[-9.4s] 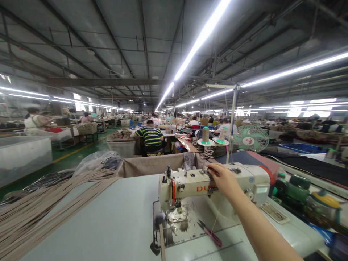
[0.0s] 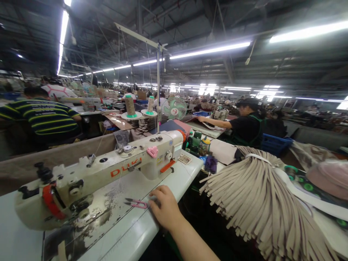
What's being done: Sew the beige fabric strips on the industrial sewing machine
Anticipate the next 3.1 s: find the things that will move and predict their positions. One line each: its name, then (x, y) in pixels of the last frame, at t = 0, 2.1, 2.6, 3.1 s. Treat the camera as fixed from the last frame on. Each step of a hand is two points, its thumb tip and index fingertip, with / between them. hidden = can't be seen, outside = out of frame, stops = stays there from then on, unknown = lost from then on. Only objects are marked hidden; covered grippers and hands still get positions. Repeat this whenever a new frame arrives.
pink-handled thread snips: (138, 204) (129, 150) (129, 158) outside
round metal bobbin: (128, 149) hidden hidden outside
right hand: (151, 202)/(150, 196) (134, 154)/(139, 156) (129, 162)/(135, 164) outside

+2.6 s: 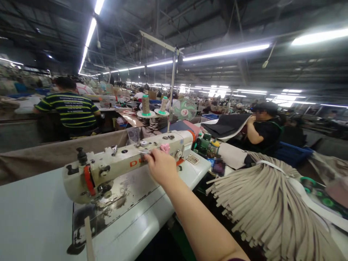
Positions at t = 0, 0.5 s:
pink-handled thread snips: (146, 152) (115, 241)
right hand: (145, 156)/(150, 158) (116, 242)/(123, 247)

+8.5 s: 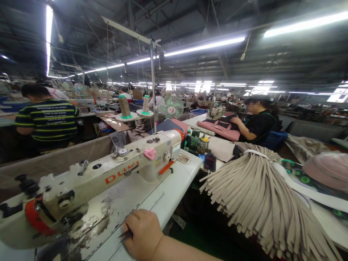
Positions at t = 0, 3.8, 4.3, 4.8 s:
pink-handled thread snips: (126, 231) (130, 218) (108, 226) (88, 235)
right hand: (124, 230)/(128, 229) (129, 225)/(128, 218) (103, 233)/(106, 224) (87, 239)/(94, 237)

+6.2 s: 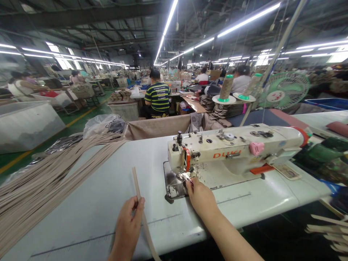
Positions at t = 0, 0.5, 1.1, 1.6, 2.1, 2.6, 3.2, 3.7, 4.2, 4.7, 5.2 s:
pink-handled thread snips: (189, 180) (190, 180) hidden hidden hidden hidden hidden hidden (184, 188) (178, 183) (173, 213)
beige fabric strip: (142, 213) (143, 213) (145, 219) (145, 218) (145, 219) (145, 218) (145, 219) (144, 219) (138, 222) (125, 227) (132, 225)
left hand: (144, 200)/(142, 204) (144, 200)/(142, 203) (144, 199)/(143, 203) (145, 199)/(143, 203) (145, 199)/(144, 203) (145, 199)/(144, 202) (145, 199)/(143, 203) (145, 199)/(143, 202) (136, 205)/(137, 208) (126, 218)/(132, 207) (131, 212)/(136, 206)
right hand: (188, 182)/(190, 184) (191, 179)/(192, 181) (192, 172)/(191, 176) (190, 171)/(191, 176) (191, 173)/(192, 176) (192, 173)/(193, 177) (194, 172)/(193, 174) (195, 167)/(195, 169) (187, 191)/(190, 193) (181, 186)/(184, 189) (179, 210)/(179, 215)

